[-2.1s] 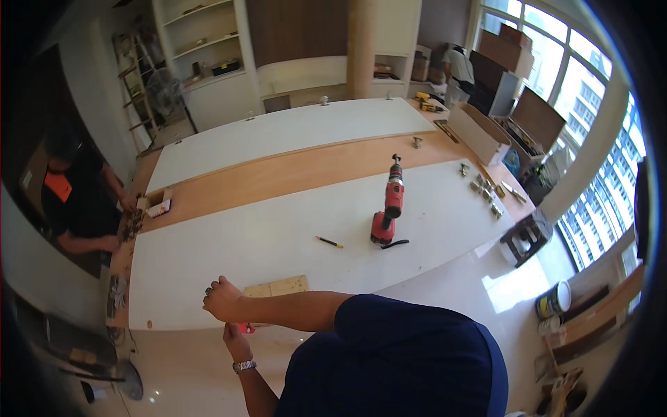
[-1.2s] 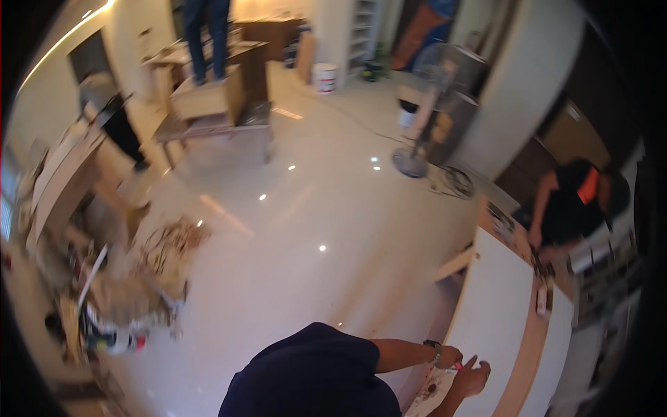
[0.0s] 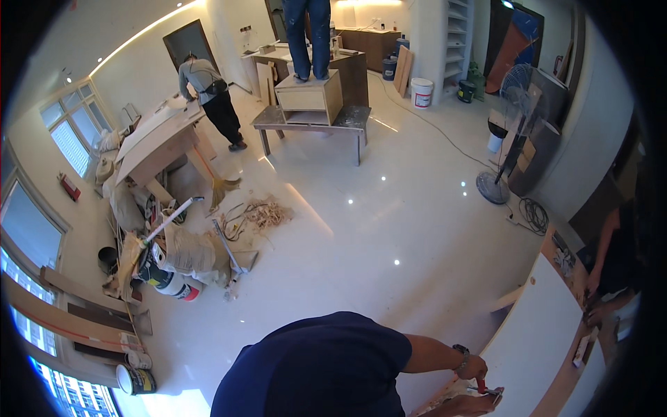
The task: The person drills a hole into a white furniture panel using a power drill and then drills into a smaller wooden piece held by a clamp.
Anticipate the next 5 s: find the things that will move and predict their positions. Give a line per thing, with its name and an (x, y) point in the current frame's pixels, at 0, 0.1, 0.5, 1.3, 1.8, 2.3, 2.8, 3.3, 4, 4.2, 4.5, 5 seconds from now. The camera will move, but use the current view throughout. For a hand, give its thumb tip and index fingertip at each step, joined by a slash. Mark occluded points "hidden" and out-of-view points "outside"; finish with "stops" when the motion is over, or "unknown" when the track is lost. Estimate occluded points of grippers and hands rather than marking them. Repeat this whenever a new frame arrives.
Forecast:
red C-clamp: (482, 386) (481, 383) (481, 385) (481, 387) (487, 389) (485, 386) (480, 381) (479, 383) (477, 381) (478, 378) (468, 360) (379, 315)
left hand: (477, 380)/(477, 380) (475, 379)/(477, 379) (476, 380)/(476, 380) (479, 383)/(477, 381) (485, 384)/(483, 382) (483, 382)/(482, 380) (479, 374)/(480, 375) (477, 379)/(477, 380) (475, 377)/(476, 379) (476, 374)/(477, 376) (471, 352)/(474, 354) (390, 311)/(388, 312)
right hand: (498, 394)/(498, 388) (498, 392)/(499, 385) (491, 408)/(495, 395) (506, 407)/(497, 396) (510, 386)/(515, 385) (510, 388)/(506, 388) (494, 390)/(491, 381) (490, 403)/(495, 397) (498, 391)/(499, 389) (484, 397)/(482, 389) outside (441, 406)/outside

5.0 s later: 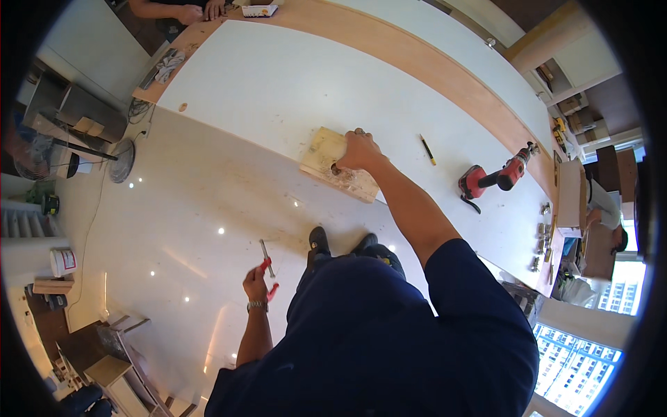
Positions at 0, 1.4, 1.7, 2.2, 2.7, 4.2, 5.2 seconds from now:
red C-clamp: (268, 273) (433, 301) (436, 303) (387, 262) (315, 235) (310, 259) (283, 231)
wooden drilling jig with a hole: (339, 166) (445, 319) (446, 325) (448, 299) (472, 275) (491, 249) (491, 249)
left hand: (259, 266)/(262, 265) (435, 299)/(435, 294) (436, 300)/(436, 296) (387, 266)/(392, 257) (314, 236)/(318, 233) (313, 264)/(311, 265) (285, 245)/(283, 241)
right hand: (340, 167)/(351, 142) (449, 316)/(447, 315) (448, 322)/(447, 323) (455, 303)/(462, 298) (479, 271)/(480, 258) (442, 236)/(443, 231) (443, 236)/(436, 235)

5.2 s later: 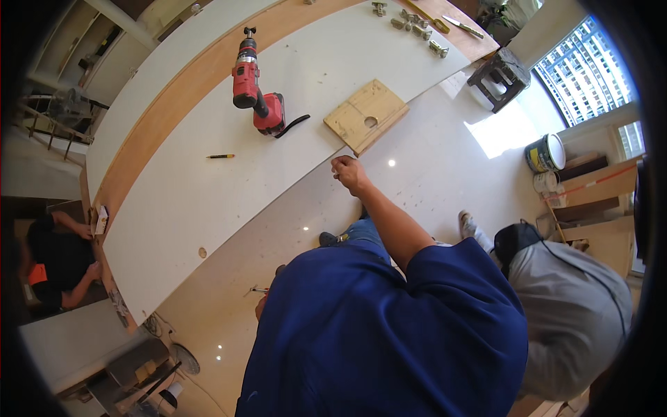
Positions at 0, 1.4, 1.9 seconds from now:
red C-clamp: (263, 292) (277, 289) (285, 291)
wooden drilling jig with a hole: (366, 116) (342, 133) (335, 131)
left hand: (273, 297)/(272, 296) (279, 289)/(282, 290) (290, 295)/(289, 296)
right hand: (332, 161)/(331, 166) (356, 151)/(356, 151) (349, 152)/(348, 147)

